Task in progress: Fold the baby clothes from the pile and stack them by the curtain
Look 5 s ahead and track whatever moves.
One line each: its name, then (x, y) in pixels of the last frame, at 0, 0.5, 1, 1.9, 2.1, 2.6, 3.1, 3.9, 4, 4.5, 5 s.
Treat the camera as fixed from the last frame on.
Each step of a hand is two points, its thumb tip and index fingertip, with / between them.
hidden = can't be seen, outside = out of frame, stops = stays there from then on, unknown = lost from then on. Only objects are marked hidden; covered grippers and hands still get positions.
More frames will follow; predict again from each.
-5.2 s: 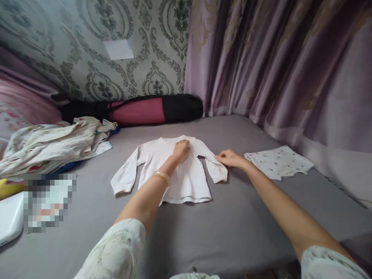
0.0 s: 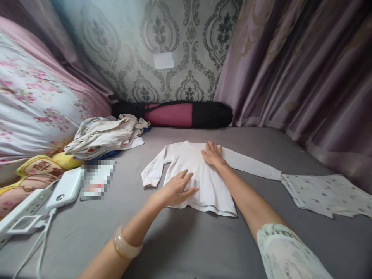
left hand: (196, 189)/(194, 175) (161, 188)/(163, 179) (152, 185)/(155, 181) unknown
right hand: (202, 150)/(206, 143) (198, 149)/(202, 143) (174, 147)/(178, 144) (172, 150)/(176, 145) unknown

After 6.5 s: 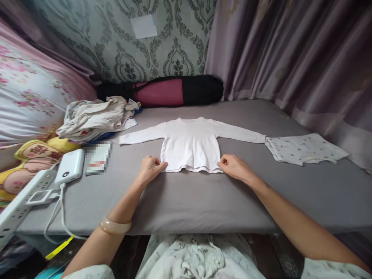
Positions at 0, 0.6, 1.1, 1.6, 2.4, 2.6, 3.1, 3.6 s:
left hand: (166, 163)/(159, 168) (161, 160)/(163, 158) (161, 164)/(162, 165) (164, 159)/(163, 162) (181, 148)/(180, 139) (180, 157)/(180, 143) unknown
right hand: (220, 163)/(223, 166) (222, 161)/(218, 158) (226, 167)/(222, 167) (217, 159)/(221, 163) (194, 146)/(194, 137) (195, 155)/(193, 144) (200, 175)/(192, 164) (206, 198)/(194, 182)

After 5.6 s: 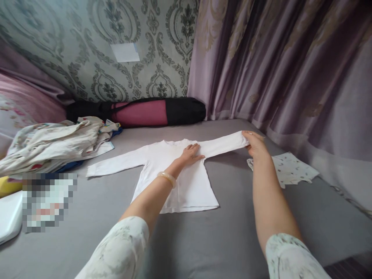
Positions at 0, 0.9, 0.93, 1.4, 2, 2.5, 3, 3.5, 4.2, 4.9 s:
left hand: (203, 157)/(200, 146) (205, 160)/(201, 145) (205, 160)/(201, 145) (189, 148)/(185, 143) (164, 143)/(165, 148) (167, 151)/(164, 145) (161, 152)/(163, 147) (161, 154)/(163, 146) (165, 151)/(166, 146) (173, 153)/(168, 147)
right hand: (239, 132)/(241, 133) (215, 123)/(217, 123) (213, 123)/(215, 123) (199, 125)/(201, 126) (174, 141)/(173, 140) (173, 147)/(171, 148) (204, 139)/(201, 137) (187, 148)/(193, 142) (183, 149)/(188, 142) (179, 151)/(183, 145)

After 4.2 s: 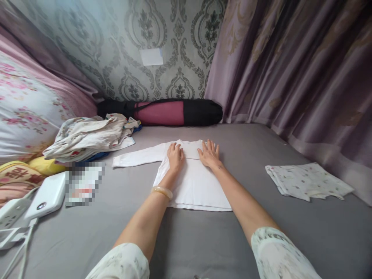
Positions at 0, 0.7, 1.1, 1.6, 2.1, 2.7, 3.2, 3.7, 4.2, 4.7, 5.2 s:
left hand: (181, 150)/(182, 145) (188, 153)/(184, 147) (189, 152)/(184, 146) (186, 153)/(183, 147) (173, 150)/(172, 143) (123, 158)/(116, 157) (123, 160)/(121, 160) (122, 132)/(122, 131) (149, 123)/(146, 125) (166, 127)/(165, 129) (169, 140)/(172, 139)
right hand: (198, 149)/(203, 143) (194, 151)/(198, 145) (191, 151)/(191, 145) (190, 151)/(191, 145) (190, 151)/(191, 145) (170, 155)/(174, 147) (166, 151)/(165, 151) (161, 157)/(164, 148) (160, 158)/(159, 149) (176, 146)/(174, 145) (196, 136)/(185, 144)

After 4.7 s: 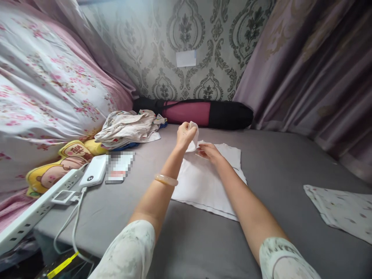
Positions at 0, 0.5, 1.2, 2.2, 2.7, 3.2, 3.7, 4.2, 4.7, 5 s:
left hand: (194, 128)/(193, 130) (193, 140)/(197, 139) (193, 150)/(193, 144) (203, 149)/(201, 143) (205, 153)/(203, 147) (202, 155)/(201, 148) (202, 153)/(200, 148) (185, 146)/(182, 150) (189, 146)/(188, 147) (191, 147)/(188, 146)
right hand: (199, 147)/(197, 146) (222, 139)/(208, 146) unknown

